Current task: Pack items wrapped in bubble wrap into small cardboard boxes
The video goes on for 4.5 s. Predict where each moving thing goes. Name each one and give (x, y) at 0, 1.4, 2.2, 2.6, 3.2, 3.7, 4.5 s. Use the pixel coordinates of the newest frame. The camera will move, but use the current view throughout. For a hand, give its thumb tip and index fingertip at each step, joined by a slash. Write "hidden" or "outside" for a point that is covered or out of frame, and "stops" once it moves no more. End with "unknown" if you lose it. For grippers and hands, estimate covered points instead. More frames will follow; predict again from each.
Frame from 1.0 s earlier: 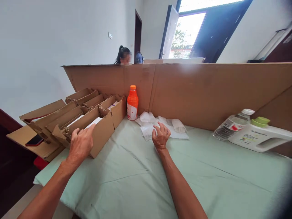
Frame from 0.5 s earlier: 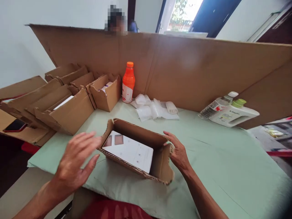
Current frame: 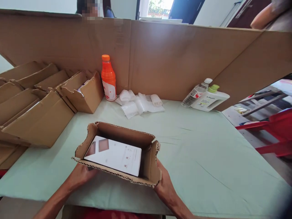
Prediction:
small cardboard box with white carton: (118, 155) (124, 116) stops
bubble wrap strip: (156, 100) (170, 126) (151, 179) (140, 165) (137, 163) (136, 162) (131, 173)
left hand: (102, 162)/(102, 146) (113, 129)/(104, 119) (134, 155)/(128, 141) (119, 174)/(131, 167) (126, 172)/(127, 159) (126, 181)/(131, 167) (123, 178)/(127, 165)
right hand: (148, 170)/(145, 155) (176, 119)/(174, 120) (155, 175)/(151, 169) (153, 190)/(151, 171) (157, 199)/(156, 177) (141, 181)/(135, 177) (139, 182)/(135, 175)

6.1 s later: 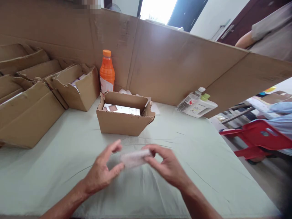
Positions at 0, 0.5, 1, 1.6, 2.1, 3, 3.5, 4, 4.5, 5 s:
small cardboard box with white carton: (125, 116) (125, 116) (112, 128) (112, 128) (137, 129) (158, 143) (235, 140) (229, 127) stops
bubble wrap strip: (136, 159) (146, 112) (138, 128) (136, 128) (136, 128) (136, 128) hidden hidden hidden hidden
small cardboard box with purple-edged packs: (78, 87) (78, 87) (78, 87) (78, 87) (78, 87) (78, 87) (78, 87) (78, 87) (80, 86) (73, 112)
left hand: (119, 160)/(120, 141) (109, 115)/(115, 102) (93, 143)/(99, 129) (83, 151)/(69, 132) (111, 143)/(110, 136) (141, 149)/(134, 139) (163, 164)/(161, 145) (140, 170)/(146, 158) (88, 92)/(79, 76) (57, 123)/(60, 107)
right hand: (146, 156)/(143, 154) (155, 110)/(151, 109) (146, 121)/(145, 125) (160, 128)/(158, 126) (152, 147)/(154, 150) unknown

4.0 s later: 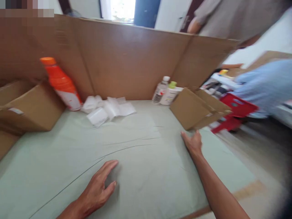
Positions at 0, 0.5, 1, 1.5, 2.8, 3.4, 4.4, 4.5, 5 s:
small cardboard box with purple-edged packs: (32, 108) (6, 104) outside outside hidden (80, 145) (82, 124) (85, 117) (86, 119)
bubble wrap sheet: hidden hidden hidden hidden (117, 101) (116, 96) (138, 139) (138, 139) (131, 147)
left hand: (113, 180)/(119, 163) (27, 110)/(9, 92) outside outside unknown
right hand: (183, 131)/(194, 127) (126, 177)/(117, 165) (125, 176)/(121, 164) (64, 204)/(60, 168) (126, 119)/(120, 120) (118, 93)/(117, 94) (111, 137)/(111, 132) (113, 132)/(113, 126) (135, 153)/(136, 155)

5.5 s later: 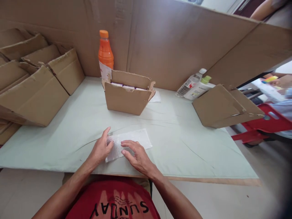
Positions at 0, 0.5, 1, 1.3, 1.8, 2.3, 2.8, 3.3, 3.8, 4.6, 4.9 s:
small cardboard box with purple-edged packs: (129, 94) (129, 94) (129, 90) (129, 89) (129, 89) (129, 89) (129, 89) (129, 89) (129, 89) (136, 93) (134, 111)
bubble wrap sheet: (129, 144) (127, 139) (129, 140) (126, 139) (128, 139) (126, 141) (139, 78) (132, 89) (130, 89) (134, 116) (134, 116)
left hand: (112, 139)/(109, 126) (104, 123)/(101, 113) (112, 103)/(105, 93) (115, 126)/(117, 118) (107, 138)/(107, 131) (108, 143)/(103, 130) (110, 89)/(112, 84) (127, 79)/(112, 87) unknown
right hand: (123, 150)/(119, 145) (145, 130)/(144, 126) (143, 104)/(142, 104) (136, 125)/(133, 120) (151, 138)/(151, 132) (147, 140)/(146, 132) (157, 92)/(154, 87) (142, 89)/(152, 88) (138, 79)/(142, 88) (150, 104)/(151, 102) (152, 128)/(155, 125)

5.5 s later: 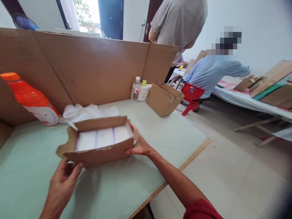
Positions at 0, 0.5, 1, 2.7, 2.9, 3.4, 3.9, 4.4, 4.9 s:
small cardboard box with purple-edged packs: (100, 143) (193, 126) (183, 119) stops
small cardboard box with white carton: hidden hidden hidden (41, 180) (46, 162) (53, 137) (58, 136) stops
long bubble wrap strip: hidden hidden hidden (48, 125) (48, 125) (86, 109) (84, 108) (76, 164) outside
left hand: (83, 160)/(79, 157) (148, 171)/(150, 156) (120, 185)/(124, 173) (27, 218)/(2, 209) (42, 189)/(21, 181) (54, 160)/(39, 157) (54, 160)/(38, 154) (47, 182)/(15, 176) (81, 206)/(66, 186)
right hand: (126, 155)/(128, 122) (199, 136)/(214, 128) (195, 135)/(208, 131) (94, 177)/(91, 162) (90, 162)/(86, 152) (97, 120)/(95, 119) (99, 112)/(100, 112) (114, 184)/(112, 189) outside

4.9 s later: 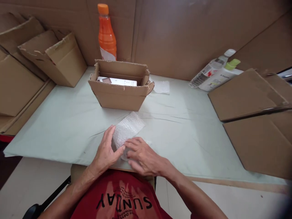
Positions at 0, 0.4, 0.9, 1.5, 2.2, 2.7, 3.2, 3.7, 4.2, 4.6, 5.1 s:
long bubble wrap strip: (127, 131) (106, 165) (77, 190) (75, 183) (81, 182) (93, 178) (82, 168) (89, 158) (94, 155) (85, 159) (82, 157)
left hand: (121, 144)/(116, 126) (110, 143)/(114, 126) (111, 141)/(115, 133) (110, 137)/(115, 137) (113, 150)/(119, 143) (110, 176)/(106, 151) (100, 140)/(108, 143) (104, 150)/(100, 135) (110, 142)/(113, 131) (109, 146)/(113, 135) (111, 146)/(106, 130)
right hand: (131, 162)/(128, 161) (140, 127)/(135, 127) (122, 147)/(115, 139) (127, 136)/(120, 131) (124, 127)/(123, 127) (126, 116)/(125, 114) (137, 140)/(133, 136) (121, 154)/(118, 152) (123, 152)/(120, 146) (125, 151)/(122, 145) (122, 151)/(120, 144)

